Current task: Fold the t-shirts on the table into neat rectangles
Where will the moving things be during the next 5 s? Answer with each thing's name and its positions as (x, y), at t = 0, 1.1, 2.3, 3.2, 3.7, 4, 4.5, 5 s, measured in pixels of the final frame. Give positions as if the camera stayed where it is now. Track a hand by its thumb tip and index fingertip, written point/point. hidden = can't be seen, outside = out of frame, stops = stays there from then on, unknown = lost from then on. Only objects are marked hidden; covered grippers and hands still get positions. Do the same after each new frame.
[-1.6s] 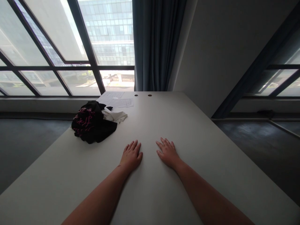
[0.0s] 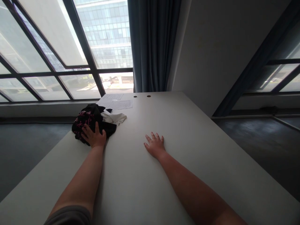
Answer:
black t-shirt with pink lettering: (92, 123) (90, 124) (95, 127) (119, 140) (124, 144) (125, 145) (144, 154) (144, 152)
left hand: (105, 131)/(98, 122) (101, 132)/(96, 125) (101, 137)/(90, 133) (133, 155)/(136, 154) (115, 140)/(109, 133) (116, 142)/(114, 139) (138, 149)/(137, 145) (138, 146)/(136, 139)
right hand: (144, 143)/(146, 135) (153, 155)/(149, 147) (153, 155)/(149, 148) (156, 145)/(153, 144) (153, 150)/(150, 148) (153, 150)/(150, 147) (164, 142)/(161, 139) (156, 150)/(152, 140)

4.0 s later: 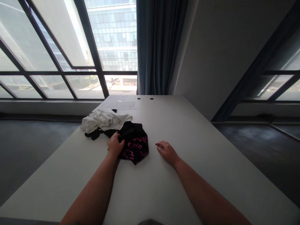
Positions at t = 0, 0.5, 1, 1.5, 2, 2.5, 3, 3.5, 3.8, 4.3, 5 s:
black t-shirt with pink lettering: (132, 142) (150, 150) (150, 149) (150, 148) (151, 149) (151, 149) (152, 150) (151, 150) (152, 154) (152, 154) (154, 152)
left hand: (124, 139)/(122, 137) (144, 146)/(144, 142) (144, 143)/(142, 137) (142, 143)/(134, 133) (143, 143)/(138, 136) (143, 141)/(136, 134) (139, 140)/(140, 138) (134, 135)/(135, 135) (136, 136)/(137, 136) (134, 140)/(137, 137) (126, 132)/(126, 136)
right hand: (158, 147)/(155, 145) (169, 140)/(166, 138) (161, 147)/(157, 138) (158, 148)/(160, 134) (163, 143)/(163, 135) (161, 146)/(162, 135) (171, 137)/(172, 134) (168, 138)/(166, 135) (172, 142)/(165, 140) (168, 143)/(163, 138) (185, 133)/(183, 137)

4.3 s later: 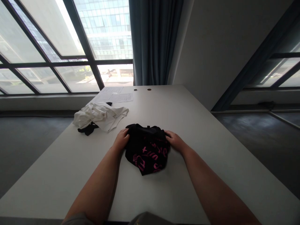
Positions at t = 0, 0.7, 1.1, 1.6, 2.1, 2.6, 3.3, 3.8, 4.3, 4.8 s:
black t-shirt with pink lettering: (148, 148) (150, 146) (150, 148) (150, 148) (154, 143) (154, 148) (155, 155) (161, 167) (156, 165) (155, 164)
left hand: (129, 134)/(132, 131) (120, 127)/(120, 131) (124, 129)/(123, 129) (123, 133)/(123, 132) (113, 125)/(111, 124) (122, 129)/(120, 127) (142, 143)/(144, 137) (123, 129)/(123, 125) (138, 139)/(139, 135) (142, 134)/(142, 132)
right hand: (164, 136)/(160, 131) (183, 126)/(180, 130) (183, 126)/(181, 128) (183, 140)/(180, 134) unknown

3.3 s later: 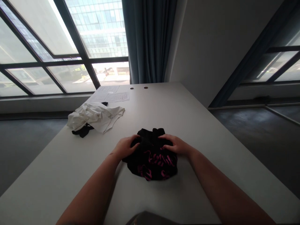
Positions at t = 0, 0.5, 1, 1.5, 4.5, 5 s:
black t-shirt with pink lettering: (151, 156) (158, 168) (153, 165) (153, 164) (152, 161) (155, 161)
left hand: (138, 144)/(140, 137) (118, 131)/(118, 126) (134, 140)/(136, 135) (139, 134)/(139, 132) (125, 146)/(127, 139) (125, 145)/(125, 138)
right hand: (164, 147)/(159, 139) (199, 128)/(197, 130) (184, 134)/(181, 129) (167, 136)/(167, 138) (208, 144)/(200, 131) (227, 136)/(226, 131)

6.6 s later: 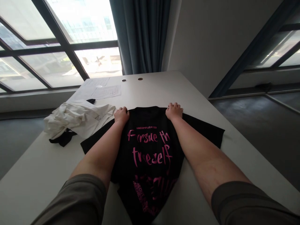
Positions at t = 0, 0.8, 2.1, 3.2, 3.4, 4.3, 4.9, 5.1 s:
black t-shirt with pink lettering: (150, 156) (150, 155) (146, 158) (147, 161) (147, 158) (146, 158) (147, 166) (145, 162)
left hand: (128, 111)/(126, 110) (107, 155)/(106, 145) (109, 172)/(110, 169) (93, 181)/(94, 153) (116, 188)/(111, 157) (124, 191)/(133, 175) (111, 192)/(105, 168) (124, 200)/(126, 174)
right hand: (169, 108)/(169, 106) (224, 148)/(217, 144) (179, 168)/(178, 155) (186, 166)/(204, 145) (184, 163)/(196, 144) (172, 176)/(168, 166) (187, 175)/(189, 166) (181, 185)/(177, 177)

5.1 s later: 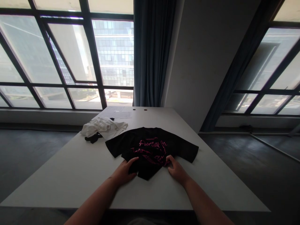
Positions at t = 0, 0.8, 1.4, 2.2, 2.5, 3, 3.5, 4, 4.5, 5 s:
black t-shirt with pink lettering: (149, 151) (147, 149) (150, 151) (151, 148) (153, 147) (154, 165) (153, 168) (155, 169) stops
left hand: (134, 173)/(137, 157) (129, 161)/(131, 159) (130, 162)/(130, 151) (131, 165)/(136, 161) (126, 156)/(130, 156) (113, 167)/(118, 170) (120, 149)/(117, 144) (113, 146)/(108, 142) (109, 140)/(107, 139) (111, 139)/(106, 130)
right hand: (169, 167)/(167, 162) (160, 160)/(158, 157) (172, 156)/(175, 156) (170, 166)/(171, 161) (178, 158)/(180, 158) (201, 187)/(192, 180) (184, 153)/(187, 148) (197, 150)/(197, 146) (200, 149)/(198, 147) (198, 150)/(198, 148)

